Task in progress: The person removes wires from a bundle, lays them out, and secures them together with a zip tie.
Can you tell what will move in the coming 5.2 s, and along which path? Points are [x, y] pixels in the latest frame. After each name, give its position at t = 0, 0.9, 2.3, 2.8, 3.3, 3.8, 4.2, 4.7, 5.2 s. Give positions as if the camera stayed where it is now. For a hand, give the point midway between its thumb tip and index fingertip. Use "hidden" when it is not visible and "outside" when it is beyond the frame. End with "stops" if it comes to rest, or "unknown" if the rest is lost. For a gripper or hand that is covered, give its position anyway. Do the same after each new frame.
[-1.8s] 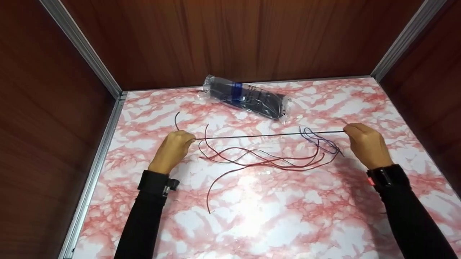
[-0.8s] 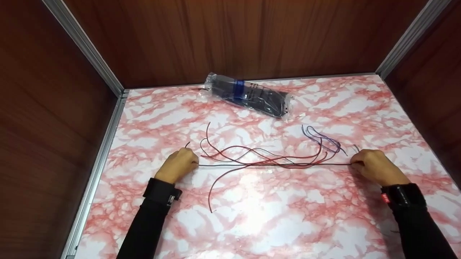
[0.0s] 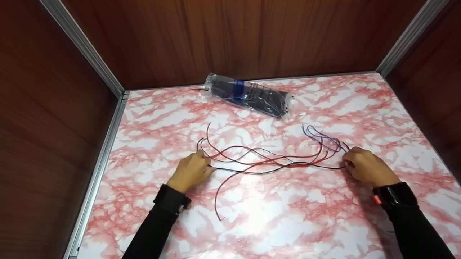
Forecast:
blue wire: [322, 138] [322, 138] [319, 132] [310, 124] [274, 139] [266, 143] [260, 145] stops
left hand: [215, 165] [224, 175] [225, 157] [234, 147] [266, 137] [252, 139] [243, 135] [243, 137] [244, 141]
right hand: [347, 162] [326, 166] [332, 135] [324, 125] [289, 138] [288, 141] [283, 149] [287, 153] [291, 151]

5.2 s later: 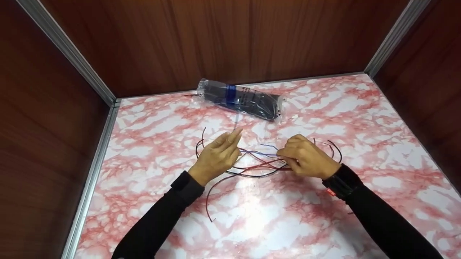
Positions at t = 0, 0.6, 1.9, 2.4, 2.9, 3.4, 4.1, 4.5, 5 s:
blue wire: [255, 152] [254, 149] [252, 153] [265, 179] [270, 183] [270, 179] hidden hidden hidden
left hand: [237, 146] [230, 146] [194, 155] [209, 188] [224, 172] [236, 163] [218, 168] [218, 168] [213, 168]
right hand: [285, 154] [291, 149] [317, 158] [328, 163] [326, 167] [309, 164] [313, 163] [315, 160] [316, 158]

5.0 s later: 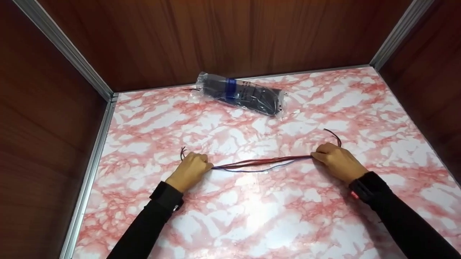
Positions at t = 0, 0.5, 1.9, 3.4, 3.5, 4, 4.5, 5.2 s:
black zip tie: hidden hidden hidden [283, 110] [283, 111] [284, 115] [285, 116] [316, 125]
left hand: [213, 165] [215, 164] [215, 163] [217, 166] [218, 165] [220, 165] stops
right hand: [318, 155] [304, 137] [282, 103] [288, 112] [285, 111] [296, 118] [293, 117] [335, 125]

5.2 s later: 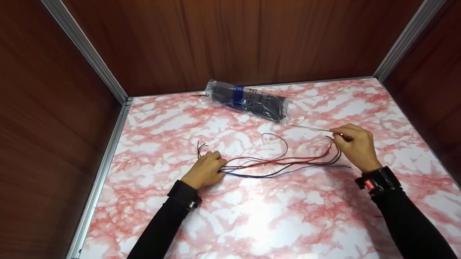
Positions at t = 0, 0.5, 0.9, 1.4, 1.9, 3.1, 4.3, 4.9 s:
black zip tie: [318, 129] [289, 174] [290, 182] [278, 182] [269, 181] [256, 174] [253, 176] [251, 178]
left hand: [228, 167] [229, 166] [229, 166] [229, 169] [231, 171] [228, 155] [239, 151] [242, 151]
right hand: [337, 129] [319, 173] [322, 185] [304, 184] [297, 186] [287, 179] stops

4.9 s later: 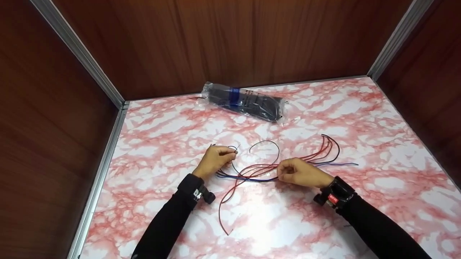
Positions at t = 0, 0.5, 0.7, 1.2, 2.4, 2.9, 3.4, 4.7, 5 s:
black zip tie: [249, 178] [252, 179] [251, 178] [252, 177] [253, 179] [253, 179] [261, 170] [258, 163] [262, 159]
left hand: [240, 152] [247, 152] [251, 153] [258, 155] [258, 154] [259, 155] [263, 156] [258, 162] [257, 163]
right hand: [284, 176] [273, 153] [272, 152] [268, 154] [269, 156] [270, 155] [271, 155] [281, 150] [286, 145]

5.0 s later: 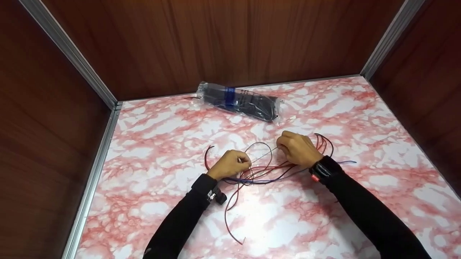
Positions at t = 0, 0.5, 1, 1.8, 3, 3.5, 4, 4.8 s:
bundle of mostly red wires: [261, 174] [261, 170] [256, 166] [258, 165] [260, 169] [262, 172] [256, 162] [252, 160]
black zip tie: [259, 159] [264, 154] [261, 149] [255, 159] [262, 155] [254, 155] [248, 151] [263, 176]
left hand: [253, 163] [249, 164] [239, 163] [245, 163] [244, 170] [247, 176] [240, 165] [241, 160]
right hand: [282, 145] [296, 140] [307, 130] [275, 155] [290, 141] [281, 137] unknown

